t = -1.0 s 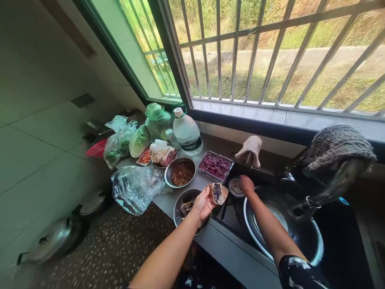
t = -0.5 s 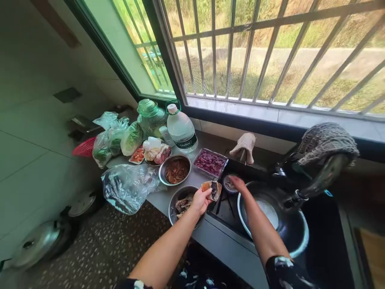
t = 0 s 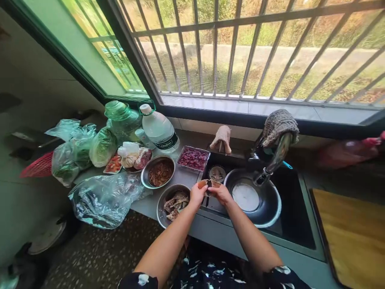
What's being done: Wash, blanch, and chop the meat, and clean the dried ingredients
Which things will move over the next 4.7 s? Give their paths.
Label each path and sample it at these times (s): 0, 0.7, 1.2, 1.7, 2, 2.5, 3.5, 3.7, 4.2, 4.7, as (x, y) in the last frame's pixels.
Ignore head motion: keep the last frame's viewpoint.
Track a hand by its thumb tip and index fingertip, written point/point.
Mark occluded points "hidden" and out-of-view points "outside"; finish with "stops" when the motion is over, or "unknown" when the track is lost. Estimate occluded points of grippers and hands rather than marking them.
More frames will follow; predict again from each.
piece of dried meat: (210, 185) (211, 200) (214, 195) (183, 215) hidden hidden hidden hidden hidden hidden
left hand: (208, 186)/(206, 184) (210, 200)/(209, 194) (216, 198)/(217, 204) (182, 197)/(185, 201) (188, 214)/(182, 199) (181, 206)/(182, 198) (184, 215)/(189, 203) (184, 215)/(188, 206) (177, 201)/(173, 200) (175, 220)/(175, 218)
right hand: (209, 190)/(208, 184) (216, 179)/(218, 181) (213, 181)/(217, 183) unknown

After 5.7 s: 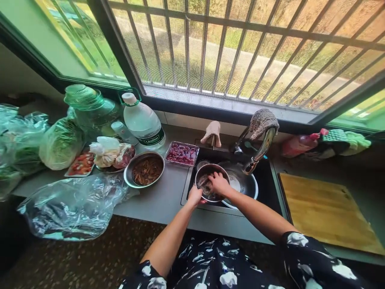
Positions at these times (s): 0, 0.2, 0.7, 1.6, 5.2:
small steel bowl of meat pieces: (212, 182) (214, 180) (219, 179) (220, 180) (231, 183)
left hand: (204, 191)/(203, 186) (204, 187)/(199, 179) (210, 186)/(204, 179) (212, 189)/(208, 182) (227, 196)/(223, 188)
right hand: (207, 189)/(207, 178) (206, 183)/(208, 171) (209, 185)/(212, 172) (217, 190)/(216, 172) (249, 167)/(245, 165)

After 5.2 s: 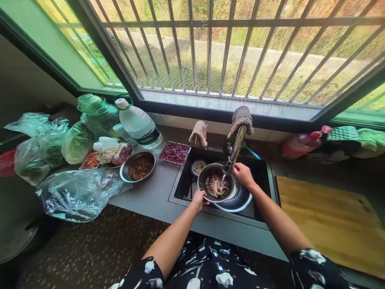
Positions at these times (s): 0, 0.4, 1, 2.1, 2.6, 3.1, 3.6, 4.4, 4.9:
small steel bowl of meat pieces: (216, 183) (217, 183) (218, 184) (223, 187) (225, 187) (223, 185) (222, 181) (224, 187) (228, 186)
right hand: (233, 167)/(231, 166) (222, 190)/(221, 181) (220, 187)/(219, 180) (212, 196)/(208, 191) (216, 187)/(217, 180) (217, 192)/(216, 185) (235, 185)/(235, 186) (235, 194)/(233, 195) unknown

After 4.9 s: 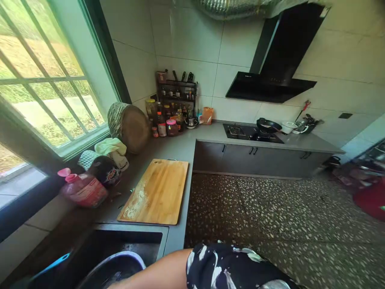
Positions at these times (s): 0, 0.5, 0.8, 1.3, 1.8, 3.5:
large steel basin: (114, 273) (114, 273) outside stops

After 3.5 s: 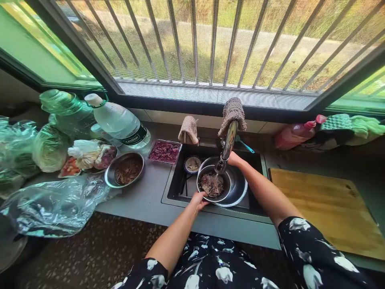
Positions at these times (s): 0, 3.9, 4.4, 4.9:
right hand: (221, 158)/(223, 161) outside unknown

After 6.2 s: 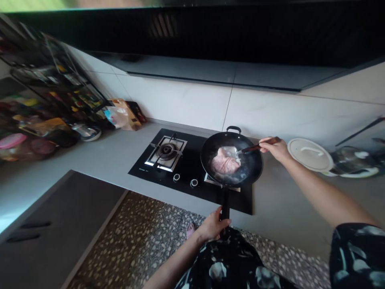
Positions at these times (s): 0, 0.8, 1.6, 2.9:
wooden-handled spatula: (253, 149) (241, 182) (228, 191) (225, 183)
slab of raw pork: (226, 162) (224, 176) (221, 166) (232, 158)
left hand: (230, 221)/(228, 212) (228, 224)/(228, 217) (228, 225)/(228, 216) (227, 226)/(227, 220)
right hand: (260, 144)/(260, 142) (255, 186)/(253, 181) (233, 218)/(226, 211) (225, 210)/(221, 202)

